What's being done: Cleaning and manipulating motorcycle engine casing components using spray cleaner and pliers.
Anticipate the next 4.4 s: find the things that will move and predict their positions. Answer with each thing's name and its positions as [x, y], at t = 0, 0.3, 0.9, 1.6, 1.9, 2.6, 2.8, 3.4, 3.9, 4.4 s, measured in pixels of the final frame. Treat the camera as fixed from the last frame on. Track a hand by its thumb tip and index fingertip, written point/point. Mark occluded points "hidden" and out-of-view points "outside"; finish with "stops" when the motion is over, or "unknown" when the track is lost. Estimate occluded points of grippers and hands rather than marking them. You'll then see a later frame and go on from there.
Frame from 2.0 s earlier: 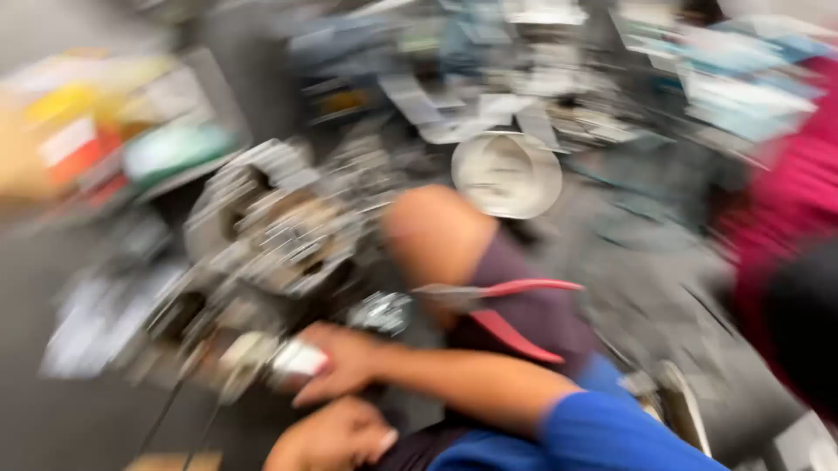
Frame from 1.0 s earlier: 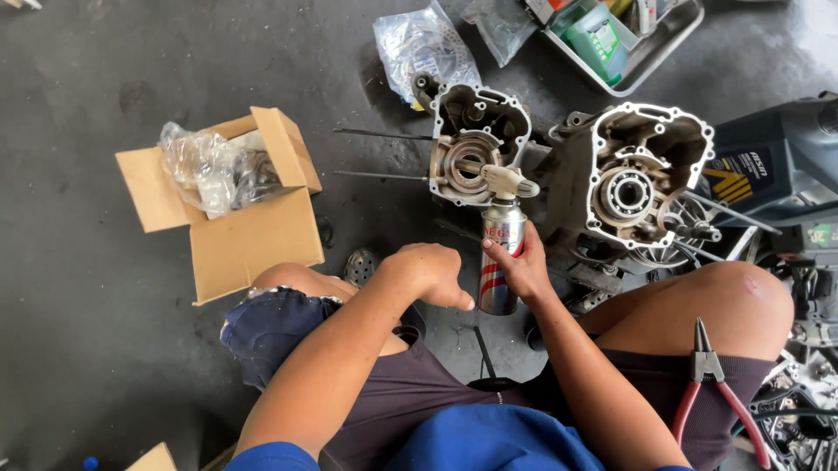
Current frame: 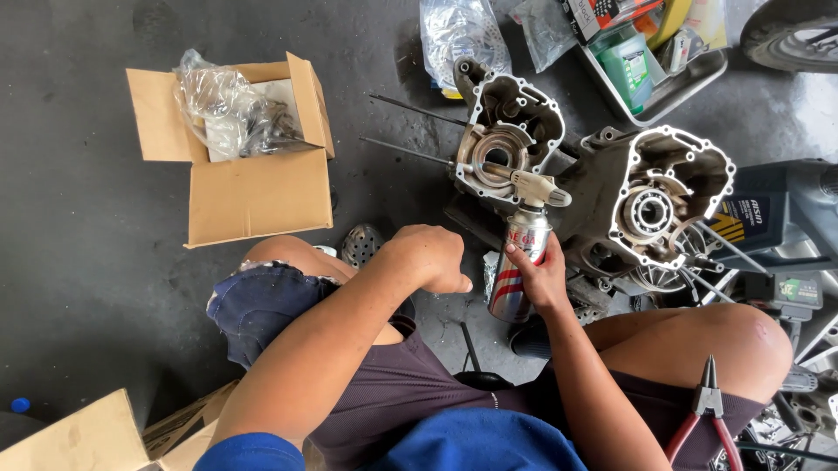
butane gas can with torch head: [525, 245] [523, 236] [529, 231] [528, 245] [533, 251] [536, 256] [538, 256] [540, 257] [549, 256] [537, 257]
left hand: [465, 283]/[440, 275] [463, 281]/[440, 274] [457, 280]/[436, 276] [459, 281]/[438, 276] [461, 279]/[438, 279] [478, 283]/[455, 282] [481, 286]/[459, 286] [487, 290]/[466, 287] [482, 288]/[462, 284] [484, 279]/[462, 273]
right hand: [501, 245]/[521, 245] [501, 237]/[520, 238] [507, 229]/[526, 232] [505, 245]/[525, 245] [510, 252]/[530, 252] [514, 258]/[536, 253] [513, 260]/[537, 254] [514, 263]/[545, 249] [519, 262]/[554, 245] [506, 267]/[549, 238]

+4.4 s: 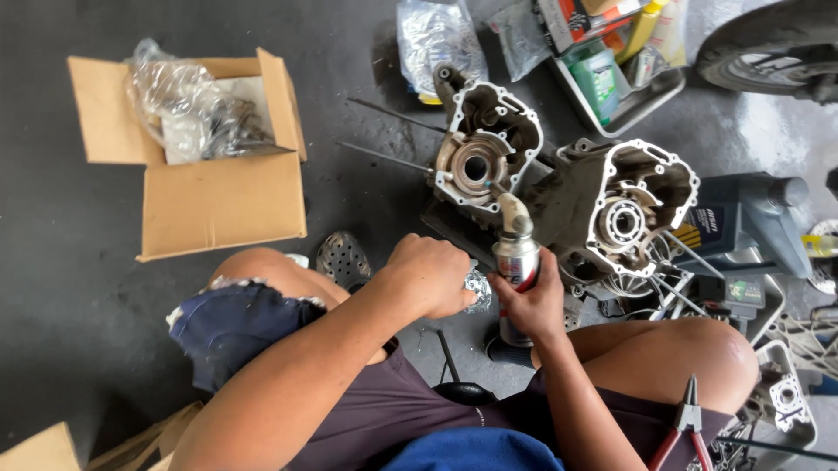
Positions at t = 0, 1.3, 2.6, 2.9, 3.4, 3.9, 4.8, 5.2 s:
butane gas can with torch head: [516, 267] [483, 259] [486, 256] [486, 254] [486, 253] [486, 249] [486, 242] [486, 240]
left hand: [468, 293]/[445, 286] [476, 236]/[453, 230] [471, 234]/[453, 230] [470, 233]/[452, 229] [467, 234]/[451, 229] [465, 232]/[449, 227] [464, 226]/[446, 221] [463, 226]/[444, 220]
right hand: [486, 277]/[527, 248] [454, 283]/[500, 249] [456, 279]/[502, 245] [457, 279]/[503, 243] [456, 277]/[502, 241] [457, 274]/[503, 237] [458, 266]/[504, 228] [456, 265]/[502, 227]

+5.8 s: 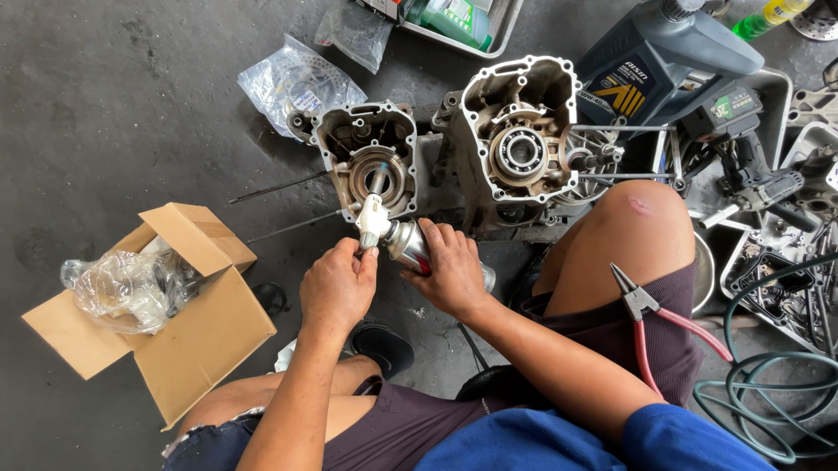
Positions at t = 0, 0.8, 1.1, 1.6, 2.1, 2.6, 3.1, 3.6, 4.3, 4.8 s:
butane gas can with torch head: [410, 245] [406, 243] [405, 242] [402, 245] [398, 248] [402, 245] [408, 240] [410, 240] [411, 240] [428, 234]
left hand: [372, 253]/[362, 253] [370, 254]/[360, 255] [369, 254]/[360, 255] [368, 256]/[359, 258] [366, 262]/[356, 264] [369, 260]/[357, 254] [378, 260]/[362, 249] [380, 261]/[363, 247] [391, 261]/[378, 242] [404, 277]/[407, 286]
right hand: [406, 279]/[422, 220] [401, 276]/[417, 218] [400, 275]/[415, 218] [398, 275]/[412, 218] [394, 281]/[407, 222] [394, 279]/[410, 221] [401, 273]/[418, 215] [404, 274]/[423, 217] [403, 272]/[422, 217] [411, 254]/[439, 210]

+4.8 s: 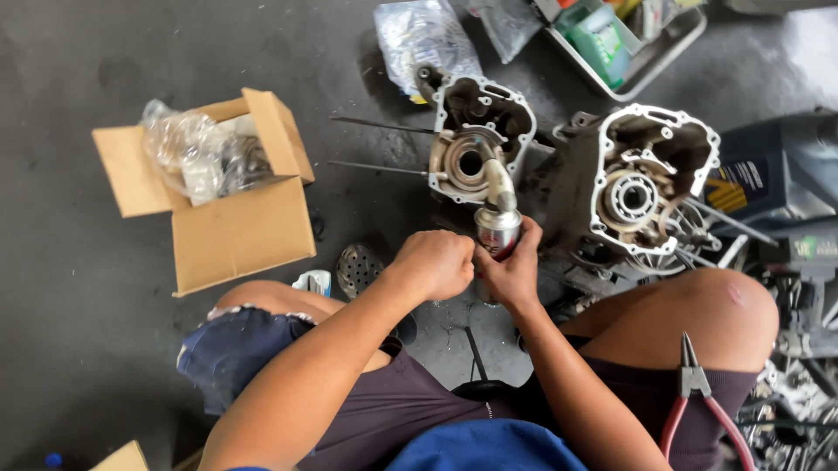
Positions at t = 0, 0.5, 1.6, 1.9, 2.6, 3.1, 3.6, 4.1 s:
butane gas can with torch head: [498, 233] [505, 233] [504, 231] [503, 232] [504, 239] [506, 245] [513, 234] [517, 226]
left hand: [467, 261]/[462, 270] [457, 280]/[447, 285] stops
right hand: [473, 243]/[518, 215] [477, 239]/[520, 218] [478, 242]/[516, 217] [480, 241]/[517, 215] [482, 248]/[516, 221] [485, 254]/[518, 225] [491, 244]/[524, 218] [500, 234]/[530, 215]

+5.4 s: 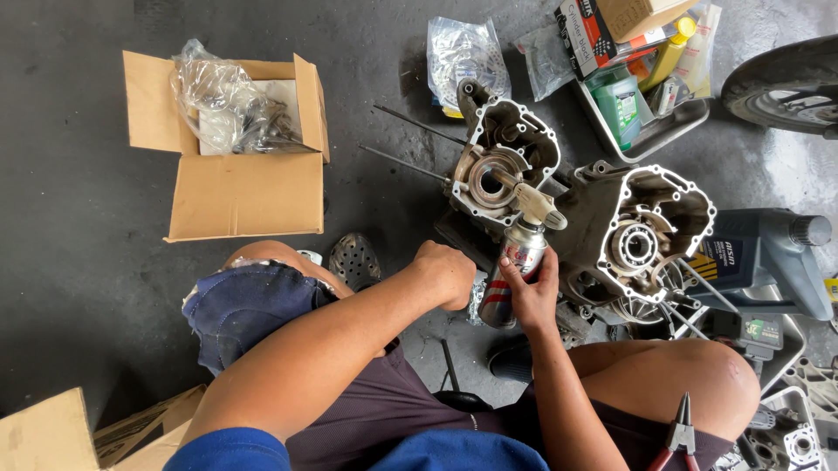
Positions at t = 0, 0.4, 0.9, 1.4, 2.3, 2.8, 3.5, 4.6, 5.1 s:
butane gas can with torch head: [521, 254] [523, 260] [525, 267] [529, 270] [541, 273] [532, 283] [528, 283] [526, 280] [514, 276]
left hand: [453, 289]/[450, 293] [458, 291]/[454, 295] [458, 294]/[453, 299] [458, 293]/[452, 300] [461, 292]/[453, 299] [459, 289]/[451, 298] [462, 293]/[454, 300] [461, 292]/[453, 300] [498, 295]/[485, 279]
right hand: [505, 257]/[534, 243] [507, 263]/[534, 245] [504, 270]/[536, 246] [501, 275]/[539, 249] [514, 274]/[558, 252] [505, 287]/[551, 266] [503, 285]/[548, 262] [499, 285]/[545, 260] [488, 290]/[535, 264]

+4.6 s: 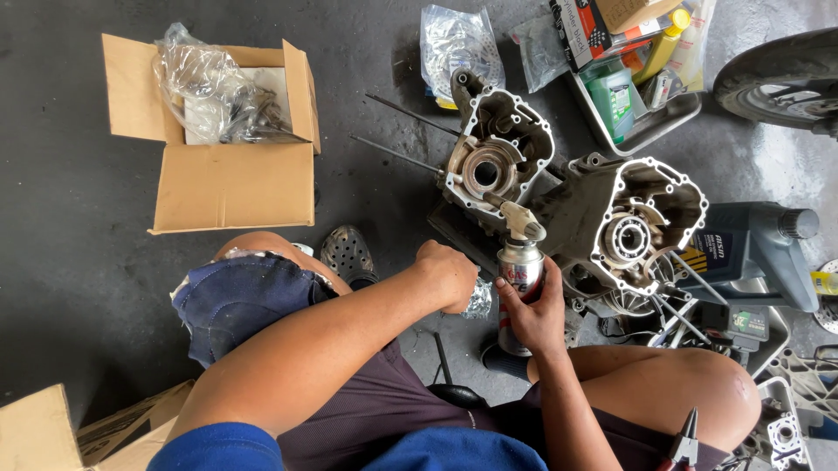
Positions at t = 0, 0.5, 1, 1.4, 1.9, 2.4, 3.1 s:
butane gas can with torch head: [520, 273] [508, 269] [471, 257] [438, 244] [419, 230] [421, 231] [430, 228]
left hand: [454, 286]/[447, 294] [492, 289]/[479, 273] [504, 268]/[468, 256] [468, 231]/[443, 228] [453, 218]/[428, 215] [456, 221]/[432, 218] [465, 218]/[439, 214]
right hand: [493, 279]/[539, 254] [482, 283]/[529, 257] [450, 287]/[498, 250] [437, 289]/[475, 254] [443, 316]/[456, 295] [434, 357]/[452, 338] [434, 336]/[448, 321]

